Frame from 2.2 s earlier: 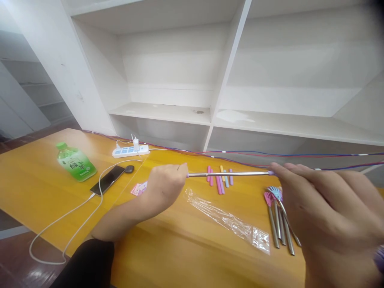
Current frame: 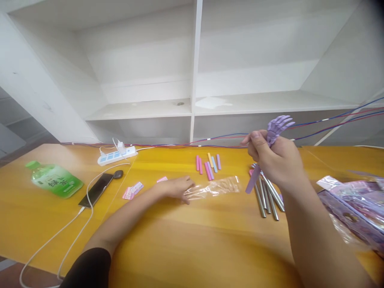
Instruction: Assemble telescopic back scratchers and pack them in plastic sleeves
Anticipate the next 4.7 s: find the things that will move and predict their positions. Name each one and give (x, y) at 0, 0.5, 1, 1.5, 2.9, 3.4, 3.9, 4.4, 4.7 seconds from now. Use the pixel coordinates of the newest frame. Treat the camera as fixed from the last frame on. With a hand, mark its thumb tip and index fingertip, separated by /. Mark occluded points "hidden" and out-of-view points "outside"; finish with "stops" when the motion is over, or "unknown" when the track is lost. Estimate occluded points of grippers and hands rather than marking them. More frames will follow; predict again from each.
purple telescopic back scratcher: (264, 154) (232, 160) (207, 165) (205, 166) (208, 166) (208, 168) (204, 169) (182, 148) (180, 151)
clear plastic sleeve: (211, 189) (188, 161) (173, 155) (162, 148) (177, 159) (174, 158) (175, 160) (148, 141) (148, 142)
left hand: (189, 204)/(194, 190) (192, 170)/(191, 170) (172, 146)/(175, 147) (164, 145)/(164, 142) (176, 155)/(177, 153) (185, 160)/(184, 156) (194, 168)/(194, 165) (163, 144)/(159, 141) (173, 151)/(167, 145)

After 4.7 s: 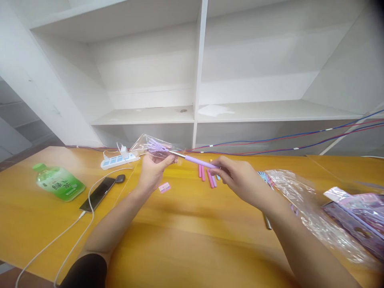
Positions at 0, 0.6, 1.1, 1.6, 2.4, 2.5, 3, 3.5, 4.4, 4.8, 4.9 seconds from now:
purple telescopic back scratcher: (183, 157) (163, 181) (160, 178) (160, 181) (178, 170) (176, 169) (177, 168) (177, 169) (174, 164) stops
clear plastic sleeve: (153, 147) (155, 181) (155, 178) (156, 181) (173, 166) (172, 165) (171, 164) (170, 163) (166, 155) stops
left hand: (176, 156)/(171, 150) (203, 181)/(200, 172) (200, 176)/(196, 169) (203, 179)/(199, 172) (189, 165)/(185, 164) (187, 164)/(183, 164) (188, 165)/(183, 165) (190, 169)/(186, 169) (204, 186)/(195, 171) stops
right hand: (212, 168)/(213, 173) (201, 178)/(202, 177) (206, 174)/(203, 175) (203, 173)/(206, 168) (223, 155)/(215, 156) (224, 154)/(215, 155) (211, 170)/(204, 163) (211, 175)/(208, 170) (201, 174)/(207, 179) (199, 176)/(204, 176) (200, 175)/(206, 168)

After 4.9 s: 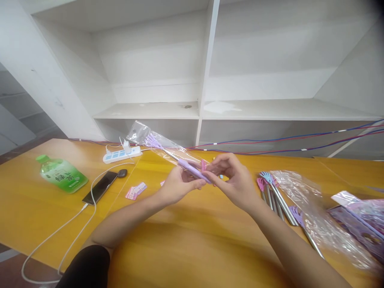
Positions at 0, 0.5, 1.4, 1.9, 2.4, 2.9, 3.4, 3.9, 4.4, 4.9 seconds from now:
purple telescopic back scratcher: (178, 160) (177, 159) (188, 158) (200, 161) (204, 168) (205, 166) (197, 179) (191, 184) (184, 191) (190, 191)
clear plastic sleeve: (169, 150) (168, 150) (185, 150) (203, 155) (209, 160) (211, 161) (200, 173) (193, 179) (187, 190) (193, 189)
pink label card: (162, 183) (162, 183) (162, 183) (162, 183) (166, 183) (169, 183) (169, 182) (186, 160) (196, 170) (203, 161)
left hand: (208, 182)/(200, 170) (209, 182)/(200, 174) (210, 180)/(201, 171) (210, 194)/(205, 182) (194, 205)/(195, 195) (163, 187)/(170, 181) (171, 184)/(168, 183) (193, 164)/(193, 164) (202, 176)/(196, 178) (197, 165)/(197, 156)
right hand: (205, 173)/(211, 166) (203, 175)/(205, 173) (206, 176)/(210, 182) (208, 190)/(214, 200) (201, 173)/(206, 176) (204, 173)/(209, 176) (196, 183)/(202, 185) (192, 184)/(196, 184) (200, 172)/(198, 166) (211, 164)/(209, 162)

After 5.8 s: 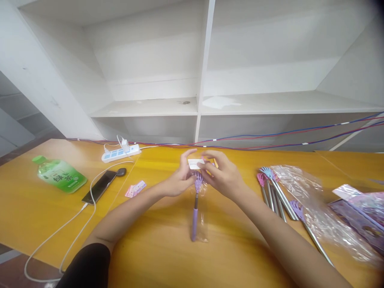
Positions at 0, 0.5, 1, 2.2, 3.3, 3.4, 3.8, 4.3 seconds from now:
purple telescopic back scratcher: (196, 206) (197, 209) (196, 208) (198, 212) (198, 210) (198, 210) (199, 216) (193, 213)
clear plastic sleeve: (200, 204) (201, 206) (201, 205) (201, 209) (202, 207) (202, 208) (202, 213) (196, 210)
pink label card: (196, 164) (201, 161) (206, 157) (205, 159) (201, 168) (201, 169) (205, 172) (203, 171)
left hand: (204, 176)/(198, 150) (205, 182)/(202, 156) (202, 176)/(205, 160) (189, 168)/(209, 158) (186, 165)/(205, 154) (188, 167)/(206, 155) (196, 173)/(211, 159) (205, 170)/(208, 167)
right hand: (203, 167)/(200, 168) (205, 159)/(204, 161) (212, 156)/(211, 156) (208, 160)/(209, 157) (214, 166)/(206, 166) (214, 164)/(207, 162) (208, 160)/(208, 152) (207, 158)/(203, 160)

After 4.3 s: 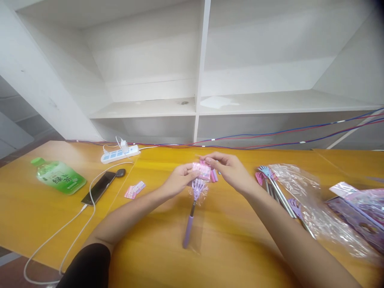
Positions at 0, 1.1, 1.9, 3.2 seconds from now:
purple telescopic back scratcher: (192, 213) (190, 205) (189, 210) (201, 214)
clear plastic sleeve: (195, 210) (193, 204) (192, 208) (204, 210)
right hand: (205, 158)/(201, 160) (203, 173)/(201, 170) (203, 164)/(213, 175) (205, 164)/(213, 173)

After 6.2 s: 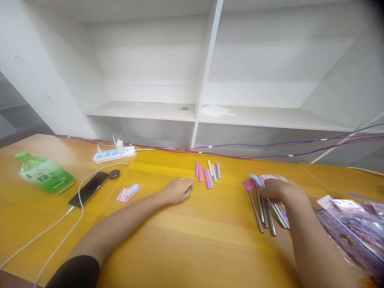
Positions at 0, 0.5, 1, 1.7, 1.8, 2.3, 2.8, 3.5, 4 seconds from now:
blue telescopic back scratcher: hidden (228, 175) (224, 181) (216, 176) (210, 179) (238, 163) (222, 173) stops
light blue handle grip: (214, 172) (214, 172) (207, 172) (194, 172) (185, 181) (195, 191) (191, 191) stops
left hand: (188, 190)/(191, 191) (187, 190)/(191, 190) (187, 189)/(190, 190) (192, 178)/(195, 183) (190, 176)/(195, 182) (201, 196)/(190, 196) (196, 198)/(186, 195) stops

